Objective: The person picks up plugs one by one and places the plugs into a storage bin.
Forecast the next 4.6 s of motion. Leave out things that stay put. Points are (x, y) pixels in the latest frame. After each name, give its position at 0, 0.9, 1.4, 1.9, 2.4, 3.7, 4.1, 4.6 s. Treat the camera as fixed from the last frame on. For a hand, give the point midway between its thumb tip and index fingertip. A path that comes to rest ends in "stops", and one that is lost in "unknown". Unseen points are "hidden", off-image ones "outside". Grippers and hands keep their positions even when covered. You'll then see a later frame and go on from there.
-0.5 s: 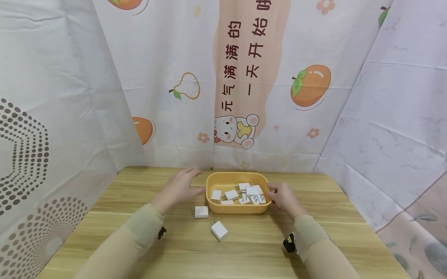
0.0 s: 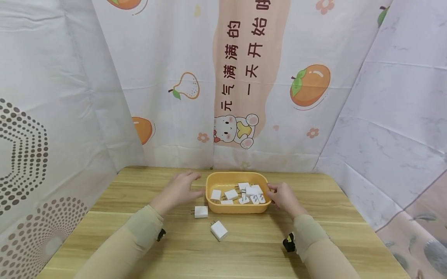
left hand: (206, 186) (207, 203) (205, 211) (205, 215) stops

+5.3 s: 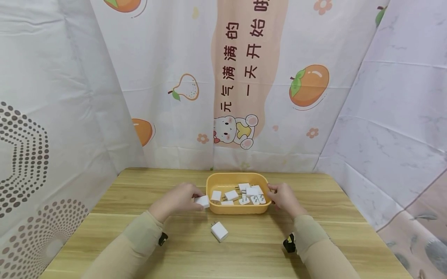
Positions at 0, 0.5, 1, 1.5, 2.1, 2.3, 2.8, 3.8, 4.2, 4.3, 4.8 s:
white plug adapter: (203, 201) (208, 200) (218, 195) (226, 190) (233, 188) (233, 189) (235, 191) (234, 195) stops
left hand: (207, 207) (212, 204) (222, 201) (232, 195) (235, 194) (236, 194) (236, 197) (236, 201) (233, 199) (233, 197) (230, 194)

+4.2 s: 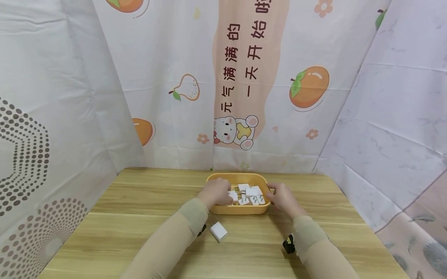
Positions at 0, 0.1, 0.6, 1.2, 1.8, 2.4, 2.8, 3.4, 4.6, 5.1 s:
left hand: (233, 200) (233, 198) (229, 194) (222, 201) (218, 204) (221, 213) (223, 221) (223, 230) (224, 236) (224, 236)

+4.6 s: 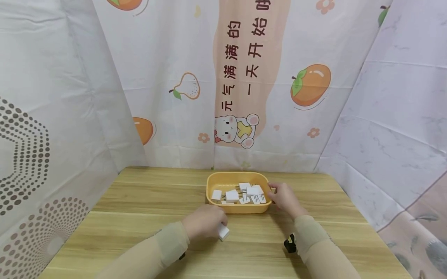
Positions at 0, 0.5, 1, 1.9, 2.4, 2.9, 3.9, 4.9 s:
white plug adapter: (223, 231) (223, 231) (224, 231) (225, 210) (223, 201) (220, 189) (221, 182) hidden
left hand: (225, 235) (225, 235) (224, 236) (228, 215) (227, 205) (225, 194) (224, 188) unknown

